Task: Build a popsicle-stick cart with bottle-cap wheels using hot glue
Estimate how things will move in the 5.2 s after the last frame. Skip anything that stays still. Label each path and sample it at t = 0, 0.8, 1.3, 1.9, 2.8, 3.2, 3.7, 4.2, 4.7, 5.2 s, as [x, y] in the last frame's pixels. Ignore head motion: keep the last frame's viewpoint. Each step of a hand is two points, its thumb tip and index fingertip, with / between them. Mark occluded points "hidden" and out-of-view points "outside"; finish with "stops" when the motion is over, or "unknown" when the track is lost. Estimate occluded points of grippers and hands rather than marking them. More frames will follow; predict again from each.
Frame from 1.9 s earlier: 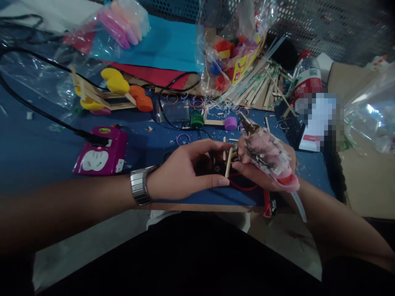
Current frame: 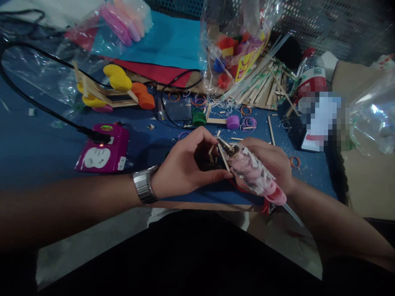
pink hot glue gun: [253, 170] [257, 167] [253, 166] [261, 166] [256, 167] [255, 166] [256, 162] [258, 155] [258, 152] [264, 144]
small wooden stick frame: [223, 158] [224, 159] [227, 165] [224, 158] [225, 160] [224, 159] [225, 161] [225, 163] [226, 165] [227, 170]
left hand: [236, 186]/[217, 150] [234, 181]/[220, 149] [235, 188]/[220, 155] [232, 181]/[220, 150] [231, 182]/[221, 151] [230, 181]/[220, 151] [232, 185]/[223, 151] [232, 186]/[221, 153] [232, 190]/[223, 154] [231, 198]/[227, 159]
right hand: [230, 176]/[235, 174] [230, 176]/[238, 171] [229, 172]/[234, 172] [231, 169]/[237, 169] [230, 173]/[240, 172] [232, 171]/[242, 171] [232, 167]/[245, 170] [232, 164]/[239, 163] [233, 166]/[241, 159] [233, 158]/[246, 152]

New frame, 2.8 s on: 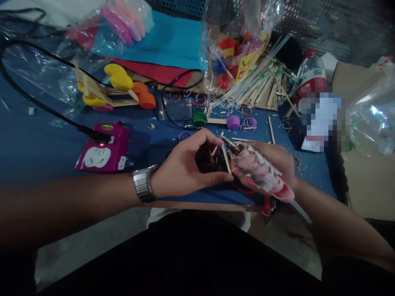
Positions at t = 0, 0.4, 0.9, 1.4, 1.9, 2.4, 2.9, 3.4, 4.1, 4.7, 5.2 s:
pink hot glue gun: [257, 167] [256, 166] [257, 162] [259, 155] [259, 152] [265, 144] [267, 148] [260, 155] [267, 140] [273, 144] [256, 153]
small wooden stick frame: [226, 160] [225, 159] [226, 161] [226, 163] [227, 165] [228, 170] [228, 166] [228, 167] [228, 170] [227, 166] [229, 170]
left hand: [232, 182]/[222, 151] [230, 181]/[221, 151] [233, 185]/[224, 151] [233, 186]/[222, 153] [233, 190]/[224, 154] [232, 198]/[228, 159] [233, 191]/[224, 155] [233, 190]/[224, 156] [230, 191]/[226, 155] [232, 191]/[225, 154] [232, 194]/[224, 158]
right hand: [231, 173]/[241, 172] [233, 171]/[243, 171] [233, 167]/[246, 170] [233, 164]/[240, 163] [234, 166]/[242, 159] [234, 158]/[247, 152] [234, 161]/[242, 157] [232, 167]/[241, 162] [239, 147]/[248, 147] [238, 158]/[245, 155] [228, 165]/[241, 159]

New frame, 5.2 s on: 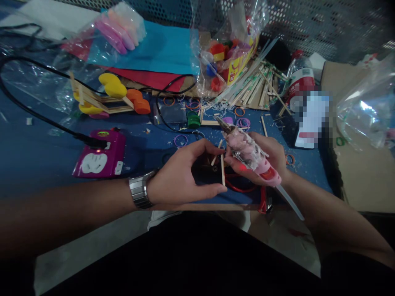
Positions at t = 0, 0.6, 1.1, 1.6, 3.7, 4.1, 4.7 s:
pink hot glue gun: [249, 152] [250, 145] [252, 150] [252, 147] [265, 138] [265, 141] [263, 147]
small wooden stick frame: [223, 169] [222, 169] [223, 169] [223, 167] [218, 148] [214, 144] [217, 147]
left hand: [227, 193]/[218, 159] [226, 192]/[218, 157] [227, 192]/[220, 158] [230, 189]/[222, 157] [220, 173]/[225, 141] [220, 169]/[217, 130] [221, 171]/[220, 133]
right hand: [223, 165]/[235, 158] [223, 162]/[237, 155] [225, 162]/[234, 157] [223, 161]/[234, 153] [233, 155]/[234, 145] unknown

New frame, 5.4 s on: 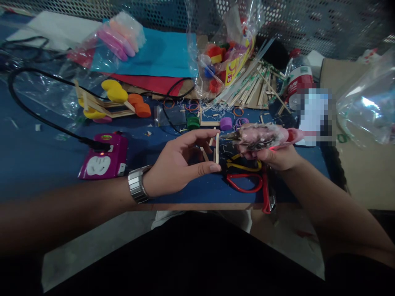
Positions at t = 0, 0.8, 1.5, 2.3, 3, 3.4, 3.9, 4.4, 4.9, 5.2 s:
pink hot glue gun: [263, 136] hidden hidden [259, 143] [261, 149] [261, 150] [260, 150] [261, 147] stops
small wooden stick frame: [217, 149] [212, 141] [215, 145] [216, 148] [219, 157] [219, 158] [219, 159] [218, 158] stops
left hand: [221, 171]/[220, 134] [220, 161]/[216, 128] [220, 166]/[219, 130] [220, 171]/[223, 132] [219, 176]/[230, 149] [219, 177]/[230, 150] [218, 178]/[230, 151] [215, 180]/[230, 148] [214, 180]/[230, 146] [215, 179]/[230, 144]

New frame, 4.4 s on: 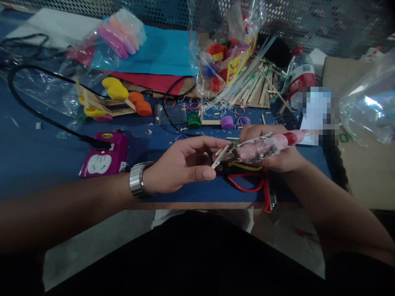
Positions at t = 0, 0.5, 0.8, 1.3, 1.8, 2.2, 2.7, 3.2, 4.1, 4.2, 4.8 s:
pink hot glue gun: [263, 146] [263, 146] [263, 145] [263, 145] [264, 144] [265, 142] [266, 139] [267, 136] [268, 134] stops
left hand: [217, 178]/[232, 147] [216, 179]/[232, 144] [217, 178]/[232, 143] [218, 182]/[233, 144] [217, 184]/[230, 143] [216, 185]/[228, 141] [216, 188]/[226, 140] [215, 187]/[226, 138] [216, 190]/[226, 137] [216, 190]/[226, 137] [217, 186]/[226, 135]
right hand: [246, 167]/[247, 154] [244, 165]/[246, 154] [243, 164]/[245, 154] [241, 163]/[245, 154] [241, 162]/[245, 153] [242, 160]/[243, 153] [242, 157]/[241, 147] [242, 153]/[243, 145] [243, 151]/[239, 139] stops

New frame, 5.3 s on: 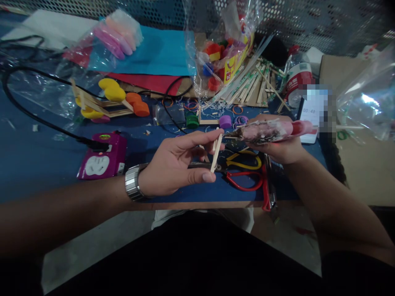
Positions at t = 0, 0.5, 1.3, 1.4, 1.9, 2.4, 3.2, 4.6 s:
pink hot glue gun: [267, 132] [267, 134] [271, 132] [271, 132] [268, 136] [268, 135] [266, 149] [266, 146]
right hand: [243, 147]/[238, 136] [243, 151]/[240, 139] [243, 148]/[240, 136] [243, 148]/[239, 136] [243, 152]/[239, 141] [242, 149]/[239, 138] [254, 165]/[251, 156] [248, 162]/[249, 154]

